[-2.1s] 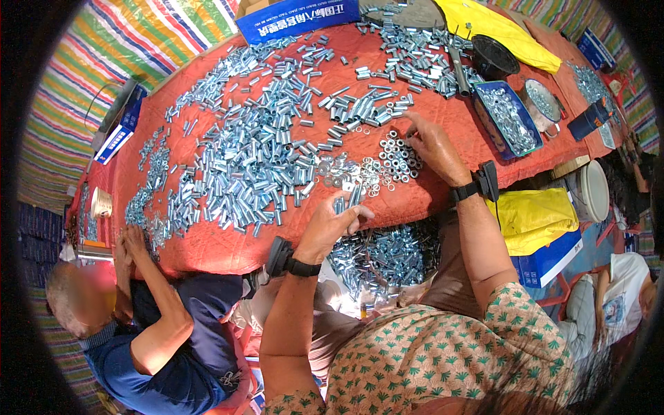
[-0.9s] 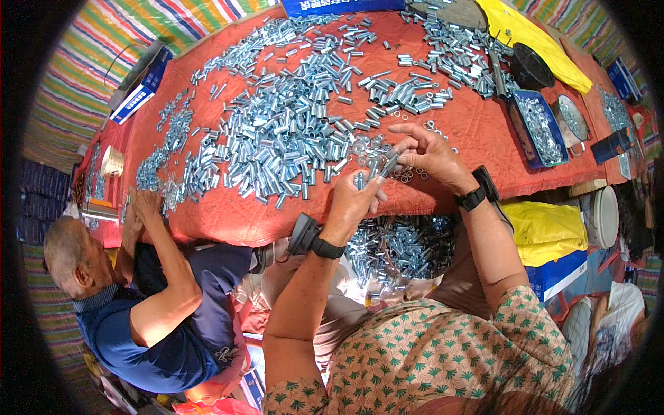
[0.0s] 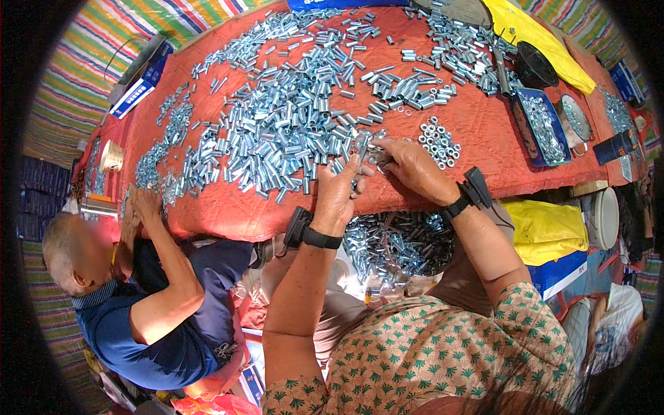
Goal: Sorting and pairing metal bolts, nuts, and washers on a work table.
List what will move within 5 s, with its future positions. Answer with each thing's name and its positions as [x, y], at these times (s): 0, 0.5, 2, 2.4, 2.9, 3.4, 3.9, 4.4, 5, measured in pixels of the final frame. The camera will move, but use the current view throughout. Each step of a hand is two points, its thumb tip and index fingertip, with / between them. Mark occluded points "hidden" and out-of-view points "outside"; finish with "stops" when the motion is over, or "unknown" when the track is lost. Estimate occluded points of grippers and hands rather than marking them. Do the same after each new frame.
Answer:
handful of metal sleeves: [340, 167] [346, 169] [356, 171] [366, 175] stops
silver anchor bolt: [362, 153] [369, 154] [377, 153] [388, 160] [373, 165] [381, 163] stops
left hand: [356, 154]/[360, 158] [360, 157]/[363, 160] [372, 160]/[376, 161] [383, 166]/[387, 170] [370, 166]/[375, 164] [376, 163]/[379, 169] [376, 163]/[379, 170] [381, 168]/[382, 173] [381, 168]/[381, 172]
right hand: [387, 166]/[378, 142] [400, 149]/[393, 118] [405, 164]/[390, 144] [400, 150]/[397, 120] [390, 171]/[380, 147] [424, 127]/[417, 109] [396, 149]/[387, 116] [398, 159]/[386, 124] [391, 155]/[386, 112]

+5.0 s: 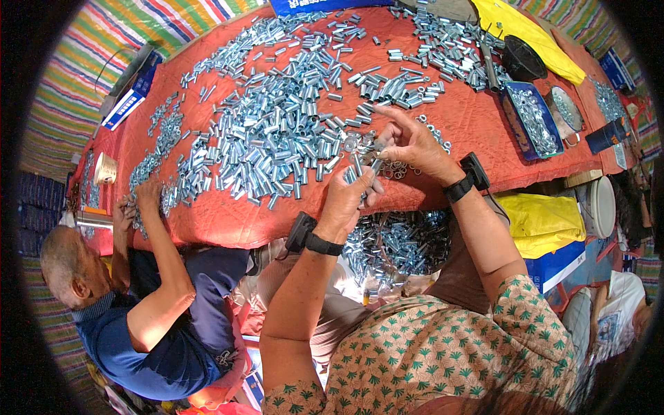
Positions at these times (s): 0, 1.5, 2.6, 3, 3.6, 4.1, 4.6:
handful of metal sleeves: [353, 175] [353, 177] [360, 172] [356, 169] [359, 168] [342, 178] [335, 186]
left hand: [371, 169]/[372, 174] [373, 174]/[373, 179] [376, 168]/[375, 175] [377, 165]/[378, 171] [378, 164]/[379, 166] [365, 174]/[367, 177] [356, 188]/[358, 186]
right hand: [381, 156]/[374, 112] [391, 164]/[372, 128] [386, 158]/[375, 117] [388, 152]/[379, 113] [383, 158]/[376, 120] [372, 162]/[370, 120] [398, 110]/[392, 91]

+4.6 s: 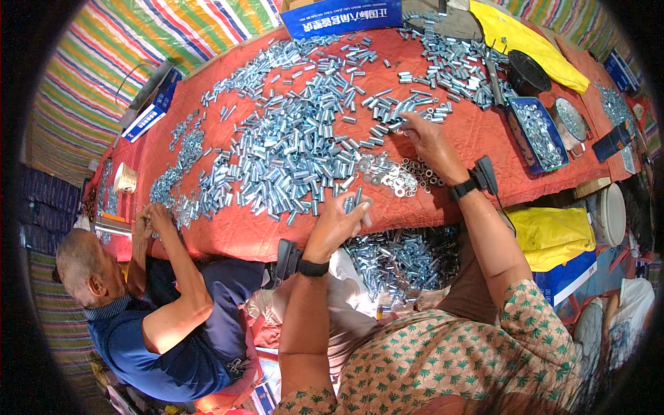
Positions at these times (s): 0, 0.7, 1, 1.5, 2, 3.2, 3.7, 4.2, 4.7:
handful of metal sleeves: [351, 203] [338, 191] [342, 191] [353, 191] [340, 184] [359, 188] stops
silver anchor bolt: hidden [378, 131] [382, 158] [380, 178] [361, 171] [378, 175] [370, 174] [371, 176] [377, 174]
left hand: [369, 206]/[371, 204] [355, 181]/[357, 182] [360, 182]/[361, 181] [370, 187]/[370, 187] [356, 173]/[361, 180] [372, 178]/[383, 179] [365, 174]/[372, 178] stops
right hand: [409, 131]/[403, 114] [392, 146]/[379, 119] [391, 159]/[378, 129] [386, 177]/[373, 148] [391, 168]/[380, 139] [387, 161]/[377, 140] [397, 178]/[386, 159] [398, 181]/[383, 165] [401, 163]/[392, 138]

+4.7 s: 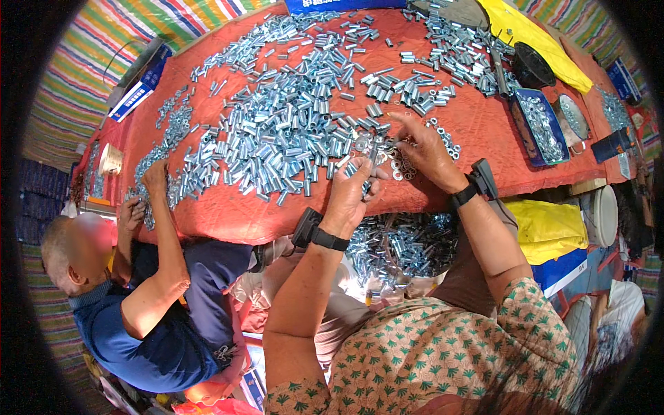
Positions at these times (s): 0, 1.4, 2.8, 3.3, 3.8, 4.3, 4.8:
handful of metal sleeves: [352, 169] [368, 162] hidden [353, 206] [355, 232] [374, 253] [363, 267]
silver anchor bolt: [373, 155] [390, 148] hidden hidden [386, 218] [402, 243] [387, 247]
left hand: [367, 157]/[370, 164] [384, 150]/[385, 157] [388, 176]/[378, 162] [375, 212]/[373, 192] [376, 234]/[376, 234] [391, 252]/[391, 251] [385, 257]/[384, 257]
right hand: [400, 145]/[391, 118] [419, 152]/[410, 130] [412, 144]/[401, 109] [384, 190]/[381, 143] [394, 214]/[383, 169] [408, 245]/[398, 198] [400, 242]/[406, 197]

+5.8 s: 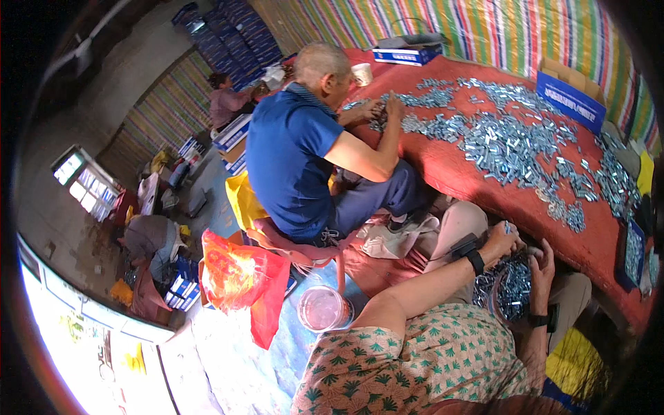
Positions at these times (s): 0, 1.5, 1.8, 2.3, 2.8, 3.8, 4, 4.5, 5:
handful of metal sleeves: [508, 228] [534, 177] [531, 184] [535, 192] [531, 186] [534, 197] stops
silver anchor bolt: hidden hidden [563, 188] [552, 192] [547, 192] [548, 198] stops
left hand: [519, 233]/[517, 231] [542, 178]/[542, 179] [540, 187]/[539, 189] [544, 198]/[543, 199] [542, 190]/[541, 194] [545, 200]/[544, 204] stops
right hand: [533, 260]/[542, 241] [559, 189]/[556, 183] [561, 187]/[561, 180] [558, 190]/[555, 188] [554, 199]/[553, 196] [559, 196]/[559, 198] [556, 196]/[557, 196] stops

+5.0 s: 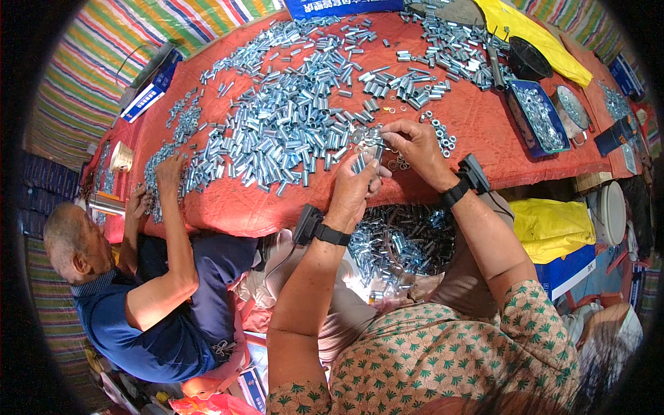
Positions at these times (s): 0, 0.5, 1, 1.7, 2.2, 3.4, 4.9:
silver anchor bolt: [378, 154] [367, 152] [366, 148] [382, 157] [383, 153] [386, 169] hidden
left hand: [377, 158]/[377, 159] [366, 151]/[372, 153] [365, 149]/[366, 153] [380, 158]/[382, 160] [379, 159]/[383, 162] [381, 171]/[381, 175] [361, 166]/[364, 167]
right hand: [388, 136]/[384, 132] [382, 155]/[371, 136] [424, 137]/[425, 134] [410, 135]/[409, 131] [392, 141]/[387, 136] [390, 157]/[387, 112] [421, 104]/[414, 87]

